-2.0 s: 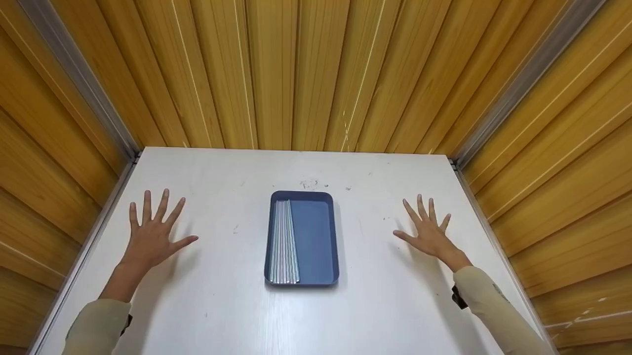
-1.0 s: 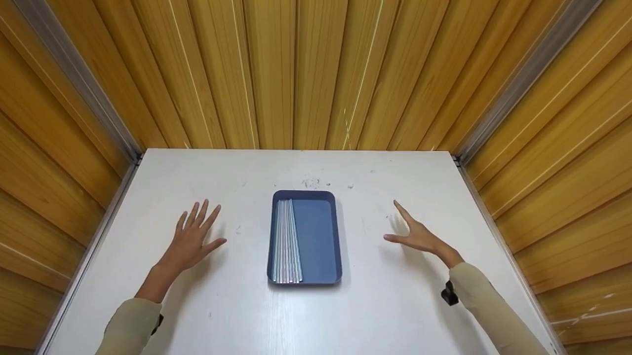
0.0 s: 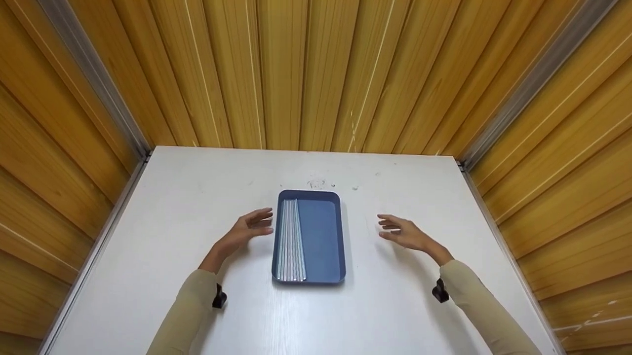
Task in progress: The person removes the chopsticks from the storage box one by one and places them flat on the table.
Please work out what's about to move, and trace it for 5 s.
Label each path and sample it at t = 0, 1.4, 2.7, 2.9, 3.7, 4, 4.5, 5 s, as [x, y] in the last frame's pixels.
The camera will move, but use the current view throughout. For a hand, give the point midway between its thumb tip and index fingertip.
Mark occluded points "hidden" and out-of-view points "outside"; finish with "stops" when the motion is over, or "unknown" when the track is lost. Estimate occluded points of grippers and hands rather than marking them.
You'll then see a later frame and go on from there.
pale blue chopstick: [301, 239] [301, 239] [301, 239] [301, 239] [309, 235] [313, 239] [324, 233] [340, 229]
right hand: [384, 228] [326, 216] [305, 233] [303, 232] [311, 229] [315, 230] [327, 222] [343, 215]

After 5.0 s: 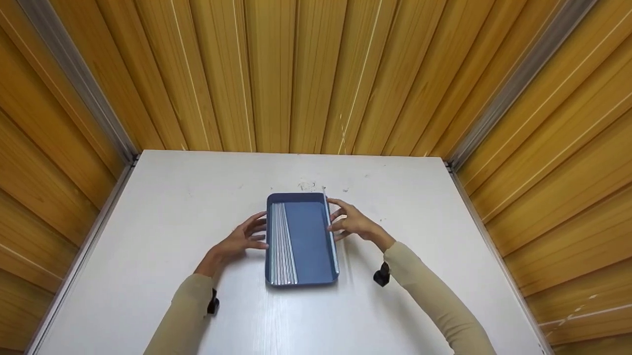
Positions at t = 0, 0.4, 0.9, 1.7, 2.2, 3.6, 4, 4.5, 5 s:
pale blue chopstick: [331, 231] [345, 227] [344, 236] [339, 241] stops
right hand: [333, 217] [348, 215] [348, 227] [341, 232] [343, 224] [296, 236] [295, 238] [296, 237] [300, 233]

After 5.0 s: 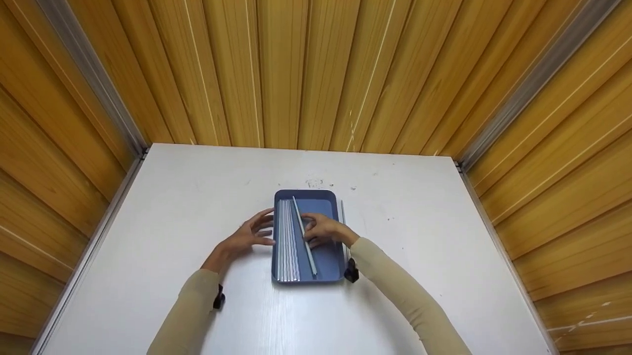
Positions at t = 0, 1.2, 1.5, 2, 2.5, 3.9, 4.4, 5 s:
pale green chopstick: [304, 235] [339, 228] [348, 226] [357, 231] [357, 237] stops
right hand: [307, 230] [344, 218] [354, 217] [362, 224] [361, 230] [339, 214] [311, 225] [300, 233]

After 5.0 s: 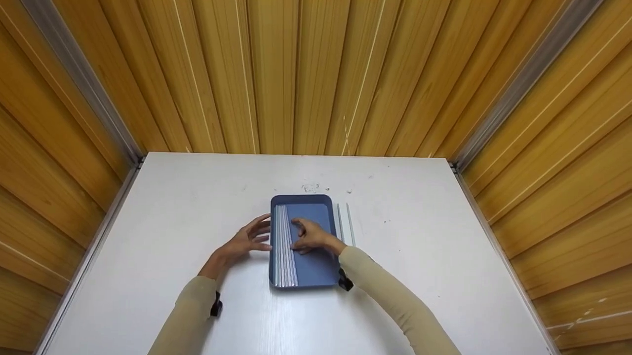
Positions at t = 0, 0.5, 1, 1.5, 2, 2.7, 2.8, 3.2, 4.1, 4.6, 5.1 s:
pale lilac chopstick: [290, 245] [296, 243] [300, 240] [312, 237] [329, 232] [353, 226] [355, 227] [364, 232] [365, 241] stops
right hand: [297, 238] [299, 238] [303, 235] [317, 230] [333, 225] [357, 218] [360, 219] [368, 225] [366, 236] [367, 235] [364, 226]

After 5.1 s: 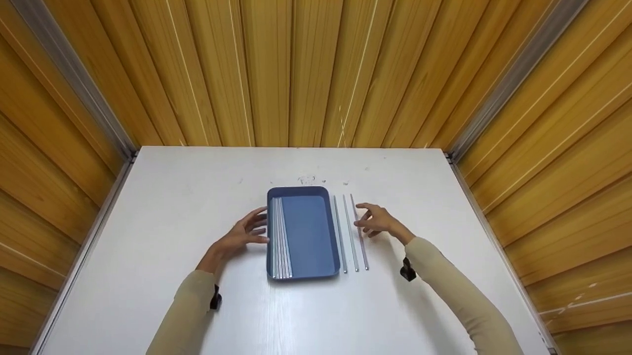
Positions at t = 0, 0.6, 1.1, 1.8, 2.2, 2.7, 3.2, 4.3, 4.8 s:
pale blue chopstick: [285, 237] [285, 237] [285, 237] [285, 237] [289, 236] [291, 235] [295, 234] [313, 232] [330, 226]
right hand: [361, 217] [330, 211] [303, 217] [290, 224] [292, 226] [293, 226] [296, 224] [315, 223] [330, 213]

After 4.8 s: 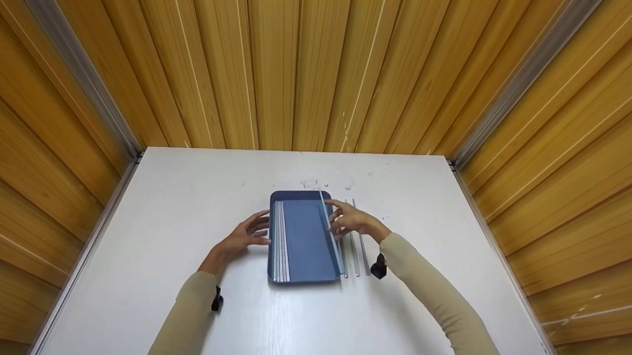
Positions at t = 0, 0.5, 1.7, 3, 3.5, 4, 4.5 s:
pale blue chopstick: [332, 231] [347, 229] [371, 236] stops
right hand: [332, 218] [350, 217] [375, 226] [375, 229] [373, 222] [352, 216] [333, 214]

